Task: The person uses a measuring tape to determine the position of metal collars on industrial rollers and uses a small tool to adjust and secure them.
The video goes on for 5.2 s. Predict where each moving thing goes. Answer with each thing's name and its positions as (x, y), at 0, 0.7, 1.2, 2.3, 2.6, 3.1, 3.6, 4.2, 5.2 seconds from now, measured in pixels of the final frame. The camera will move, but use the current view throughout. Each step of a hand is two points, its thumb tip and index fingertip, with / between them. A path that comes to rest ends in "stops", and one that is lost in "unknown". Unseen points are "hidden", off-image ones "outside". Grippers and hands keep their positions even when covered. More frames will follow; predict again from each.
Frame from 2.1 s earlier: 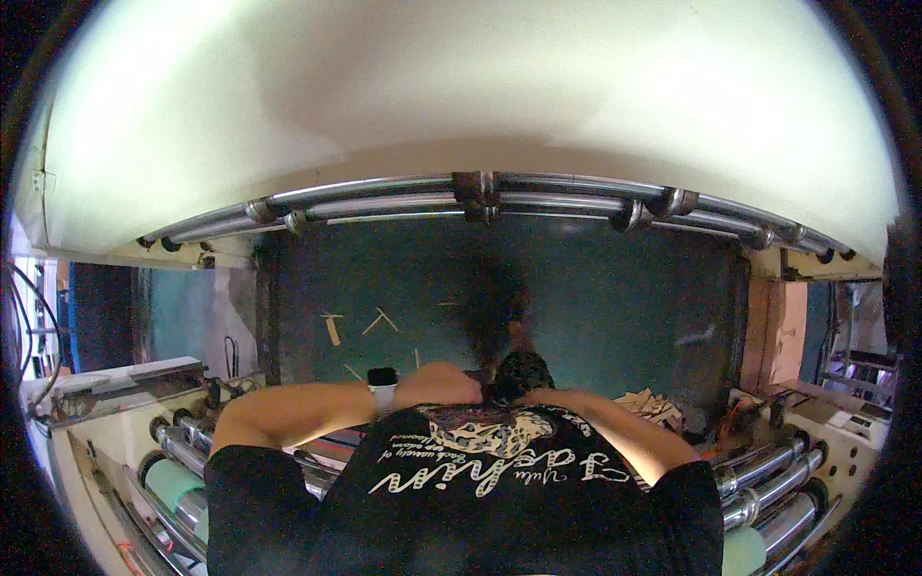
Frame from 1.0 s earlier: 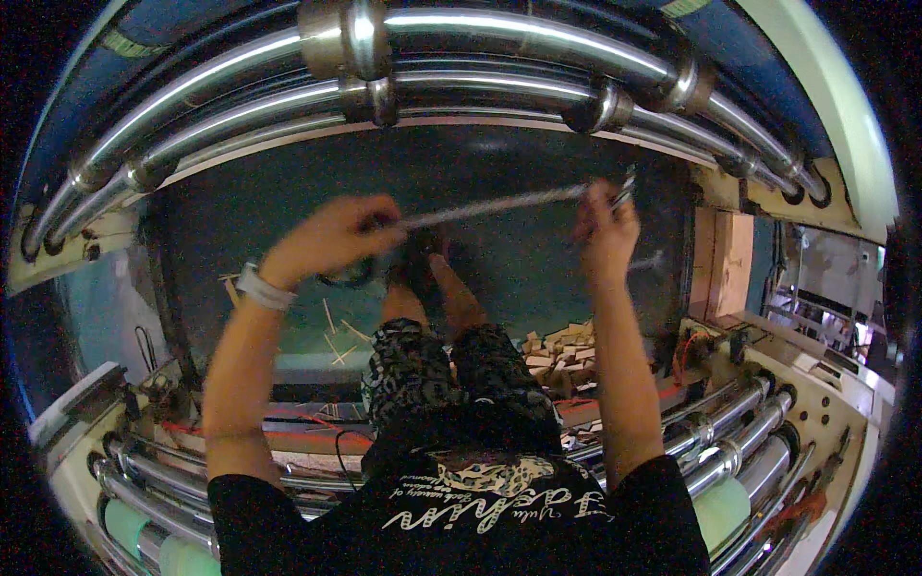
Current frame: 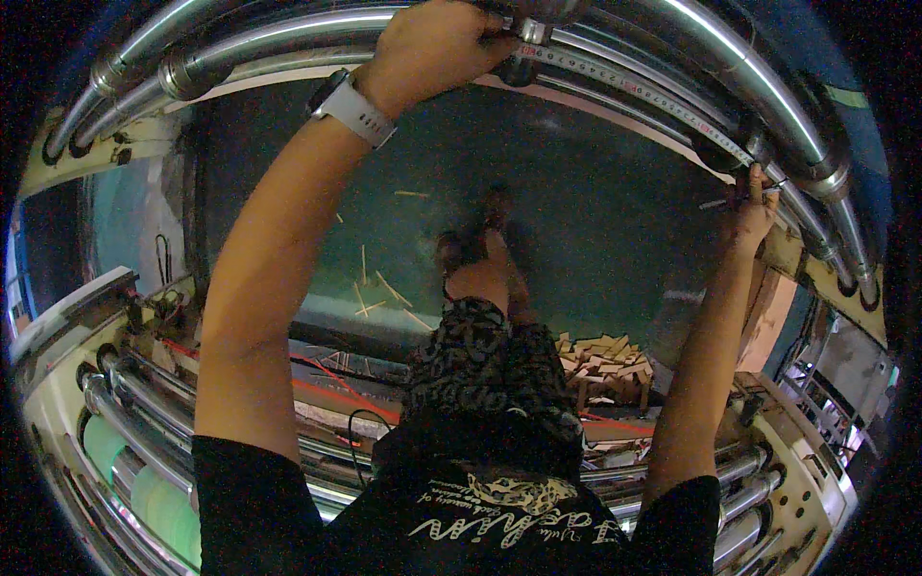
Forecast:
metal hex key: (729, 200) (726, 202) (685, 210) (671, 193) (671, 193) (671, 195) (707, 211) (723, 200) (725, 203)
right hand: (757, 165)/(754, 172) (758, 168)/(758, 172) (738, 177)/(720, 179) (733, 168)/(705, 154) (733, 168)/(706, 155) (735, 166)/(706, 154) (746, 174)/(744, 182) (758, 169)/(755, 170) (760, 167)/(758, 173)

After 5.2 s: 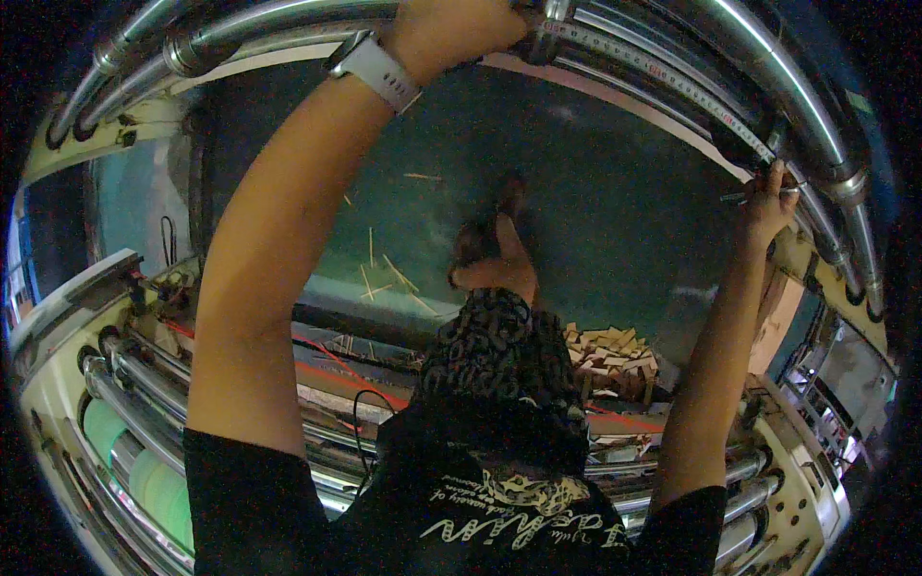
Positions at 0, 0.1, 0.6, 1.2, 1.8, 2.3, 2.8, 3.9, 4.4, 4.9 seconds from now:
metal hex key: (740, 196) (740, 194) (744, 192) (691, 196) (692, 190) (692, 189) (730, 197) (716, 198) (685, 180) (684, 178)
left hand: (522, 25)/(517, 13) (519, 24)/(515, 14) (511, 15)/(508, 9) (520, 16)/(501, 11) (514, 13)/(493, 10) (518, 15)/(498, 10) (514, 19)/(500, 11) (514, 19)/(503, 8) (512, 17)/(495, 11) (514, 19)/(492, 14)
right hand: (777, 162)/(774, 168) (776, 161)/(774, 168) (773, 155)/(772, 164) (753, 165)/(723, 150) (757, 161)/(725, 142) (756, 159)/(726, 143) (767, 160)/(768, 169) (757, 162)/(752, 174) (750, 156)/(724, 144) (747, 154)/(723, 144)

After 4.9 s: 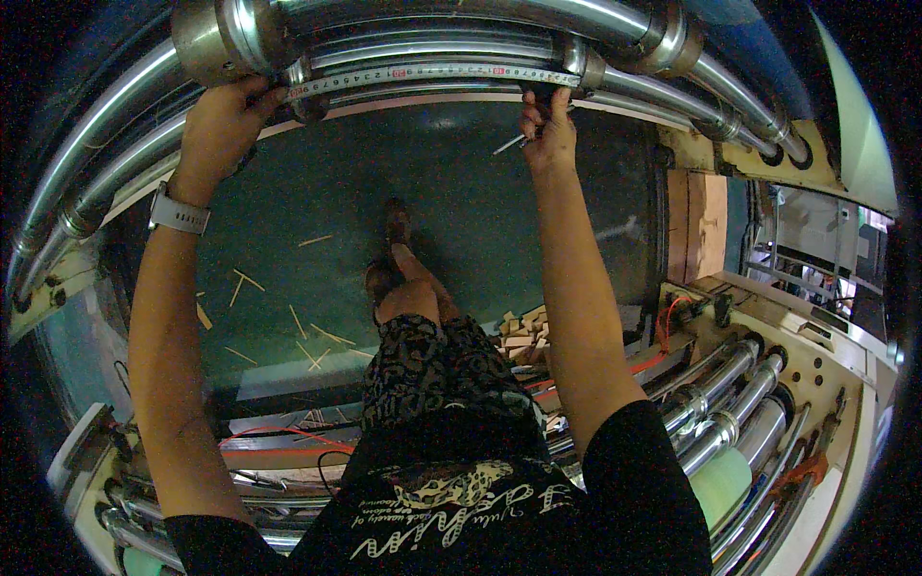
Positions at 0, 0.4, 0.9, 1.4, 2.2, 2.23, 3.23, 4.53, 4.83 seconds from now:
tape measure: (415, 71) (414, 70) (416, 70) (416, 69) (405, 65) (405, 65) (408, 76) (359, 246) (366, 253)
metal hex key: (514, 141) (513, 140) (529, 156) (569, 130) (575, 124) (575, 125) hidden (571, 141) (575, 114)
left hand: (281, 93)/(269, 95) (280, 90)/(270, 91) (281, 93)/(271, 93) (291, 93)/(281, 84) (285, 92)/(281, 83) (284, 93)/(281, 84) (278, 97)/(272, 87) (287, 281)/(275, 290) (296, 285)/(285, 290)
right hand: (567, 86)/(543, 90) (566, 88)/(543, 88) (574, 96)/(568, 108) (594, 79)/(597, 90) (596, 74)/(597, 85) (595, 74)/(597, 85) (584, 80)/(585, 85) (574, 147)/(573, 150) (583, 126)/(582, 116)

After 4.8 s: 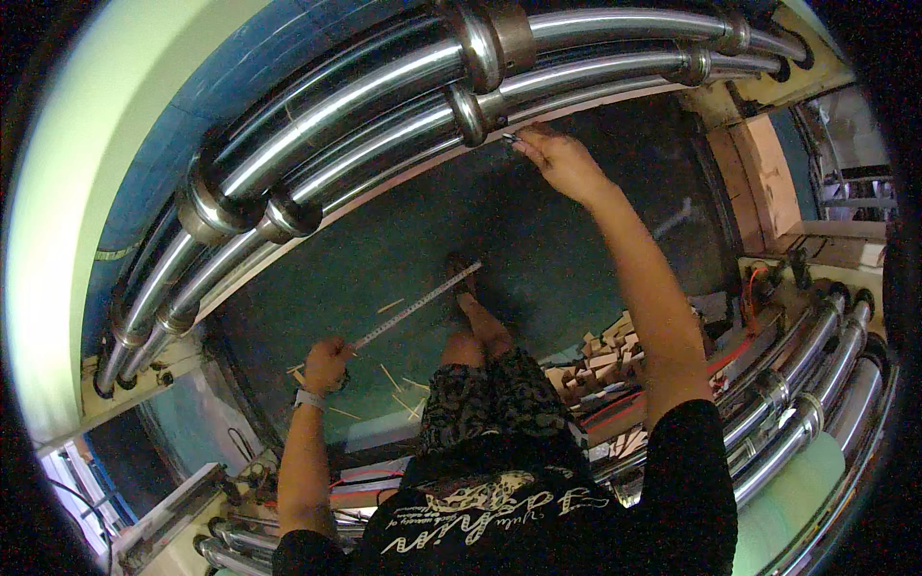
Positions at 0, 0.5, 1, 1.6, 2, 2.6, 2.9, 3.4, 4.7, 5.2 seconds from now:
tape measure: (403, 314) (422, 317) (427, 325) (423, 320) (415, 332) (436, 334) (428, 333) (427, 336) (410, 342) (403, 328)
metal hex key: (514, 140) (546, 109) (505, 134) (502, 139) (500, 150) (520, 160) stops
metal hex key: hidden hidden hidden hidden (500, 163) (535, 84) (519, 83) stops
left hand: (350, 349)/(343, 354) (369, 349)/(359, 354) (376, 353)/(368, 355) (375, 353)/(367, 358) (369, 364)/(361, 362) (386, 366)/(377, 369) (384, 367)/(374, 370) (381, 368)/(372, 373) (367, 381)/(360, 381) (352, 373)/(347, 375)
right hand: (521, 149)/(521, 138) (524, 136)/(522, 127) (510, 137)/(509, 142) (511, 135)/(505, 159) (492, 173)/(501, 169) (541, 96)/(536, 98) (515, 93)/(517, 99) (524, 84)/(518, 105) (526, 75)/(521, 104) (521, 82)/(519, 116)

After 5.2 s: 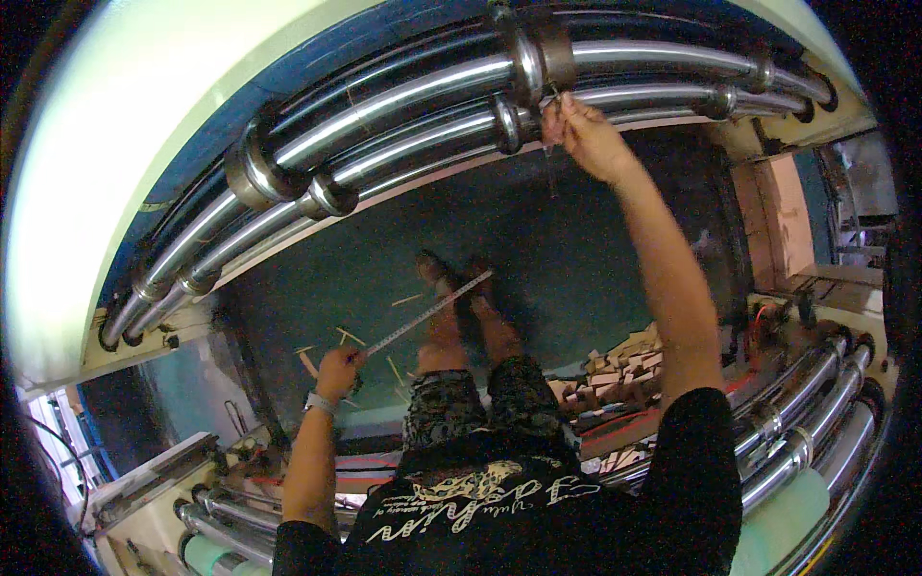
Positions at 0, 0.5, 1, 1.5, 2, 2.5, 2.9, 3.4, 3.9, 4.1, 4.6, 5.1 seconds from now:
tape measure: (418, 320) (417, 327) (431, 317) (428, 323) (419, 330) (422, 335) (425, 330) (403, 242) (364, 140) (360, 137) (355, 138) (368, 127)
metal hex key: (556, 98) (572, 102) (575, 60) (559, 50) (537, 16) hidden hidden hidden (555, 36) (555, 36) (579, 36) (604, 38)
large metal collar: (542, 62) (542, 62) (542, 62) (517, 57) (518, 56) (511, 64) (510, 65) (510, 51) stops
left hand: (363, 357)/(358, 358) (362, 359)/(356, 360) (376, 352)/(367, 354) (373, 357)/(367, 358) (366, 365)/(358, 369) (369, 366)/(360, 372) (371, 366)/(363, 370) (301, 306)/(296, 311) (255, 209)/(247, 217) (258, 202)/(252, 208) (259, 191)/(257, 192) (266, 184)/(264, 180)
right hand: (555, 101)/(550, 131) (575, 104)/(591, 126) (567, 76)/(597, 64) (552, 68)/(592, 52) outside outside/(513, 5) outside/(513, 2) (563, 7)/outside (531, 78)/(539, 79) (538, 74)/(543, 77) (551, 71)/(552, 73) (562, 67)/(566, 74)

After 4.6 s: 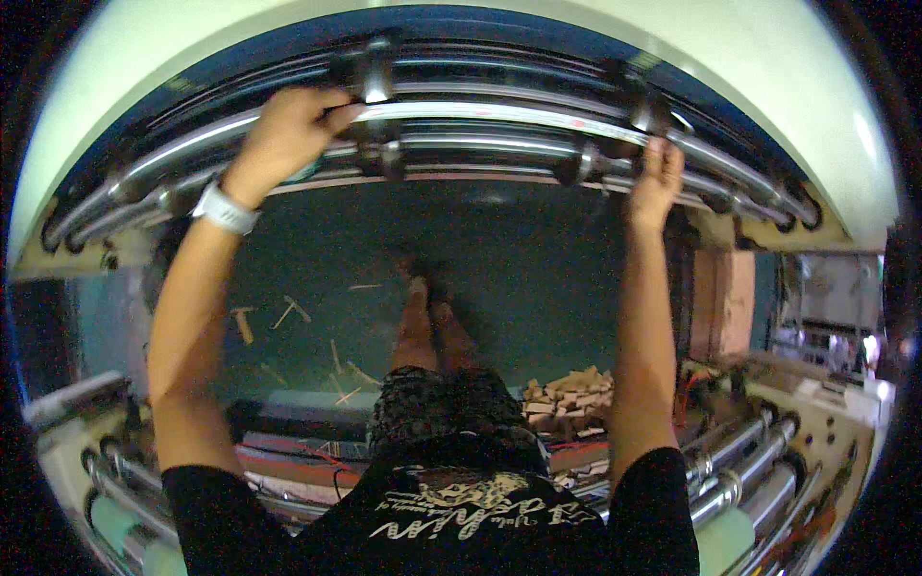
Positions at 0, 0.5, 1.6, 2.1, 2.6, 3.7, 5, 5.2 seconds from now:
metal hex key: (680, 125) (698, 136) hidden hidden (670, 152) hidden (671, 146) (669, 138)
right hand: (655, 142)/(651, 143) (662, 143)/(659, 148) (640, 152)/(617, 156) (635, 152)/(613, 157) (647, 146)/(647, 154) (639, 151)/(620, 157) (651, 146)/(649, 154) (649, 139)/(646, 145)

